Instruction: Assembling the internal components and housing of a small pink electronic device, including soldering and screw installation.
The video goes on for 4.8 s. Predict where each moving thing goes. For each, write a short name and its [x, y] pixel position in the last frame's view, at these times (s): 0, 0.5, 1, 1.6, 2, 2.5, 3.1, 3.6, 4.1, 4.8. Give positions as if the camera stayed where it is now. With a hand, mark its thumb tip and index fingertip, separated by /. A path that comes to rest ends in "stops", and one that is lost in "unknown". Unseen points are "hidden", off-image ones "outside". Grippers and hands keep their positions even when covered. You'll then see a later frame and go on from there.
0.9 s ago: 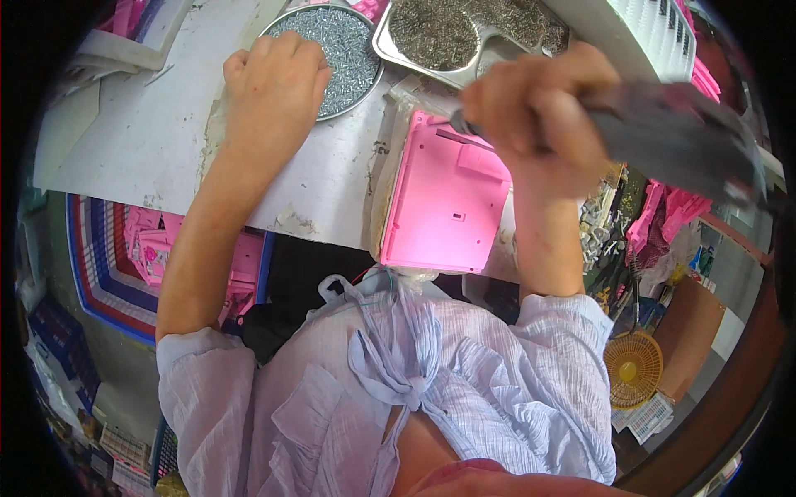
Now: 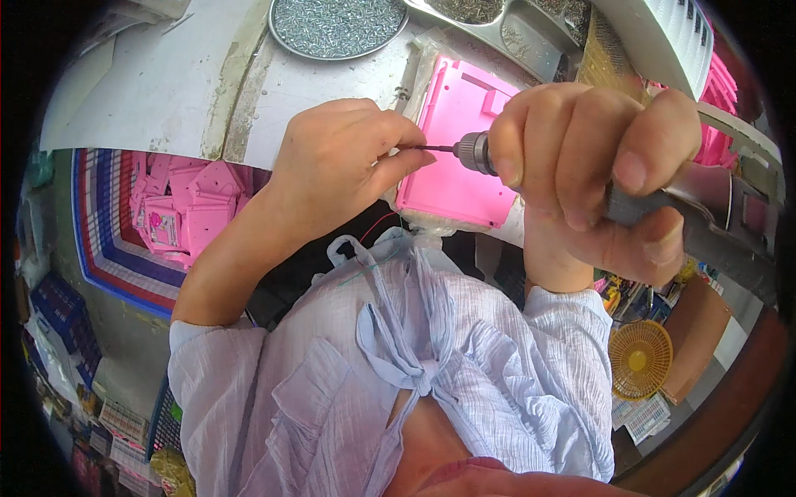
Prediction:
grey electric screwdriver: [653, 209] [624, 200] [594, 186] [640, 278] [615, 295] [553, 309] [668, 238] [667, 215] [668, 283] [710, 238]
pink plastic device housing: [463, 143] [463, 143] [463, 143] [463, 143] [463, 143] [463, 143] [477, 149] [481, 149] [479, 152] [154, 236]
left hand: [426, 167]/[409, 148] [369, 34]/[354, 25] [352, 26]/[342, 25] [408, 179]/[407, 167] [400, 199]/[419, 177] [394, 188]/[441, 167] [459, 176]/[496, 153] [462, 175]/[500, 154] [487, 133]/[506, 93] [168, 232]/[170, 230]
right hand: [679, 278]/[644, 191] [586, 208]/[550, 152] [433, 189]/[468, 166] [634, 319]/[604, 245] [558, 308]/[545, 237] [425, 279]/[450, 250] [629, 186]/[619, 176] [625, 180]/[614, 167] [644, 267]/[631, 237] [702, 234]/[694, 200]

